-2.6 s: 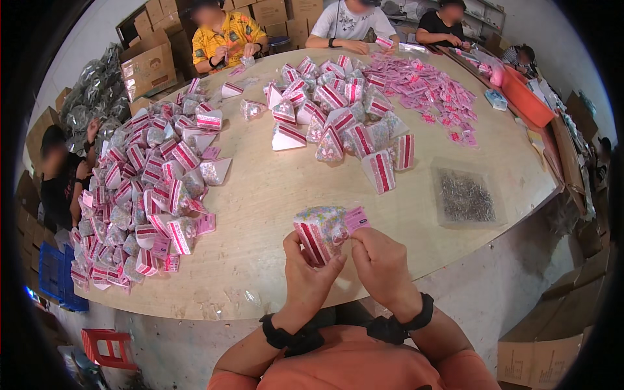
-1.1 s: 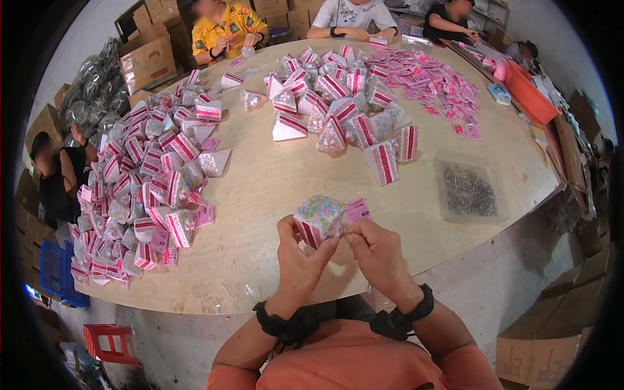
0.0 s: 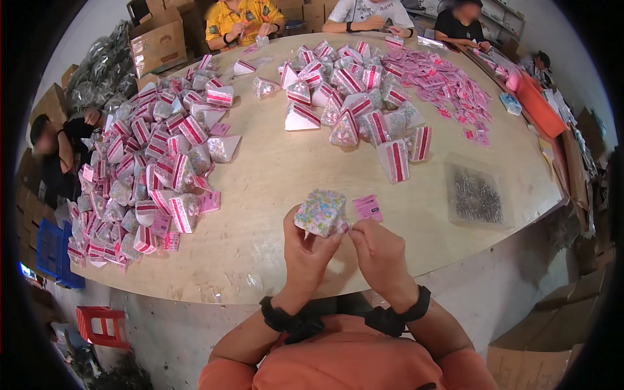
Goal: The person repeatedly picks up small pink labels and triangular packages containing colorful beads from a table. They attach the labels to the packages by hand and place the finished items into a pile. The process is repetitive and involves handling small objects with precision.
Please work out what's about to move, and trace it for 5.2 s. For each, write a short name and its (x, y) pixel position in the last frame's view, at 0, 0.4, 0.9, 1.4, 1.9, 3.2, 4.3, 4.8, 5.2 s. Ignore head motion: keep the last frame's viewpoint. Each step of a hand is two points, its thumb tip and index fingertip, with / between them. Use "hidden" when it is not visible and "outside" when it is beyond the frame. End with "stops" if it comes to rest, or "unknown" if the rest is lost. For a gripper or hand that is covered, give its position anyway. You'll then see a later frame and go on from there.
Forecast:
triangular bead package with pink stripes: (321, 214) (320, 215) (316, 214) (313, 217) (301, 215) stops
left hand: (339, 233)/(310, 204) (338, 236)/(309, 208) (326, 229)/(310, 209) (310, 223)/(303, 208) (314, 251)/(299, 226) (341, 276)/(341, 257) (343, 286)/(335, 273) (331, 283)/(329, 279) (332, 273)/(327, 279)
right hand: (352, 234)/(356, 231) (353, 231)/(355, 232) (356, 230)/(345, 226) (366, 242)/(354, 235) (355, 260)/(349, 255) (344, 270)/(348, 262) (345, 268)/(345, 264) (342, 274)/(339, 270) (340, 280)/(338, 273)

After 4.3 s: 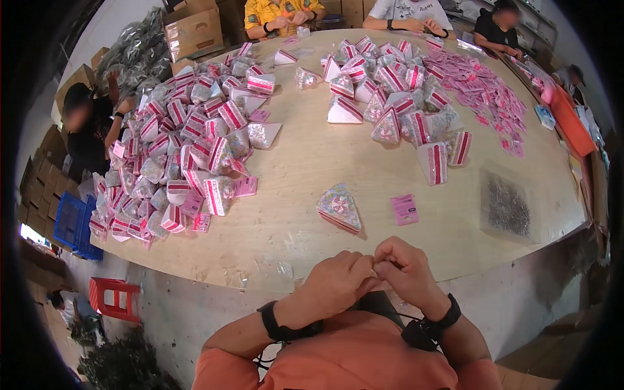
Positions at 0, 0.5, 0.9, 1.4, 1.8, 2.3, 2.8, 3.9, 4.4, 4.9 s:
triangular bead package with pink stripes: (338, 208) (338, 208) (338, 208) (341, 207) (343, 216) (333, 216) (297, 207) (307, 202) (311, 200) (314, 200)
left hand: (373, 282)/(367, 268) (362, 278)/(360, 274) (365, 268)/(358, 274) (341, 214)/(339, 182) (348, 236)/(337, 191) (323, 239)/(312, 194) (308, 235)/(266, 202) (306, 233)/(274, 213) (312, 233)/(276, 211) (313, 231)/(281, 210)
right hand: (377, 265)/(378, 260) (374, 270)/(372, 266) (371, 276)/(371, 268) (378, 265)/(380, 256) (379, 262)/(380, 254) (352, 238)/(344, 228) (317, 243)/(309, 228) (330, 238)/(326, 230) (334, 230)/(326, 230) (338, 228)/(330, 229)

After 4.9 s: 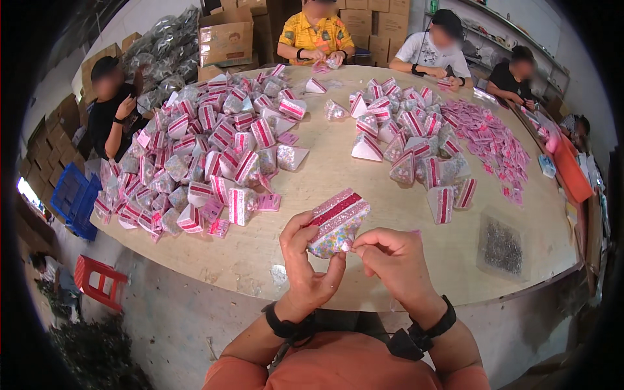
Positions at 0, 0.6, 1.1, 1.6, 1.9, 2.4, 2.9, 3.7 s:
triangular bead package with pink stripes: (337, 223) (340, 222) (330, 225) (216, 157) (261, 182) stops
small pink label: (415, 233) (415, 233) (415, 233) (415, 233) (415, 233) (417, 248) (414, 226) (412, 252)
small pink label: hidden hidden (362, 275) (247, 158) (283, 193) stops
left hand: (335, 251)/(316, 227) (336, 252)/(325, 228) (331, 244)/(312, 215) (219, 164)/(204, 146) (355, 240)/(360, 221) (407, 255)/(411, 235) (402, 222)/(403, 226) (392, 239)/(400, 242)
right hand: (361, 248)/(354, 249) (360, 248)/(361, 247) (361, 249)/(361, 246) (490, 239)/(488, 238) (488, 255)/(490, 251) (497, 241)/(497, 241) (502, 236)/(502, 238) (430, 252)/(429, 251)

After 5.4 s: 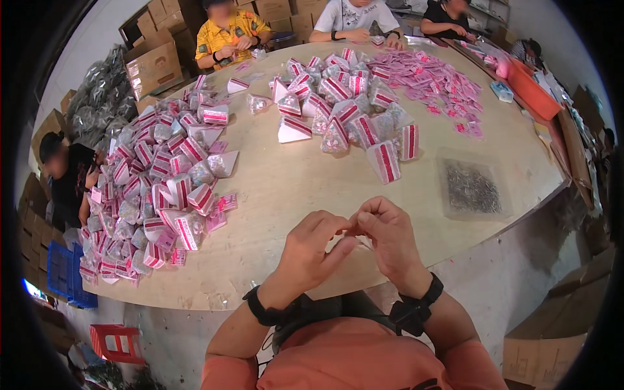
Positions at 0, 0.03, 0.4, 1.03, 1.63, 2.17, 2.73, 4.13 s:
triangular bead package with pink stripes: (384, 162) (384, 162) (384, 162) (384, 162) (384, 162) (384, 162) (384, 162) (324, 210)
small pink label: (349, 237) (350, 239) (354, 255) (361, 280) (364, 267) (381, 261) (396, 255) hidden
left hand: (352, 238)/(348, 227) (350, 236)/(346, 227) (340, 227)/(335, 224) (349, 266)/(356, 234) (345, 242)/(340, 246) (353, 229)/(348, 241) (361, 167)/(352, 161) (316, 224)/(308, 195)
right hand: (361, 214)/(360, 214) (361, 215)/(359, 215) (353, 222)/(349, 226) (353, 246)/(350, 253) (351, 251)/(347, 237) (360, 241)/(362, 234) (403, 221)/(397, 224) (381, 236)/(374, 231)

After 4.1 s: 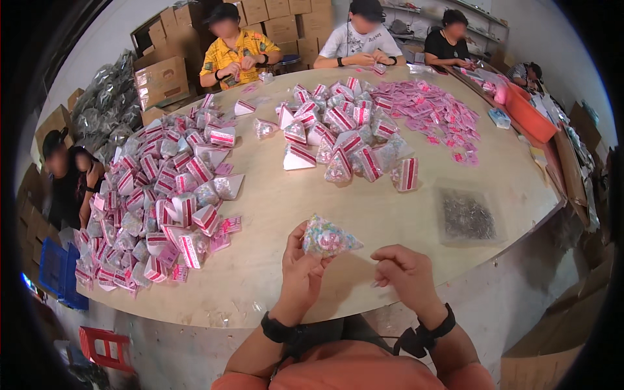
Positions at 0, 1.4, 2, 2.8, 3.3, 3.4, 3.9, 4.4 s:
triangular bead package with pink stripes: (329, 238) (296, 248) (300, 247) (303, 248) (195, 199) (178, 204) hidden hidden
left hand: (320, 251)/(312, 222) (307, 265)/(270, 229) (312, 262)/(274, 231) (320, 264)/(284, 230) (188, 212)/(189, 201) (186, 220)/(180, 206) (295, 317)/(286, 294) (295, 311)/(288, 289)
right hand: (381, 263)/(375, 258) (333, 260)/(327, 252) (334, 258)/(329, 251) (332, 254)/(337, 247) (365, 256)/(366, 250) (382, 259)/(384, 256) (423, 266)/(423, 264) (425, 261)/(424, 259)

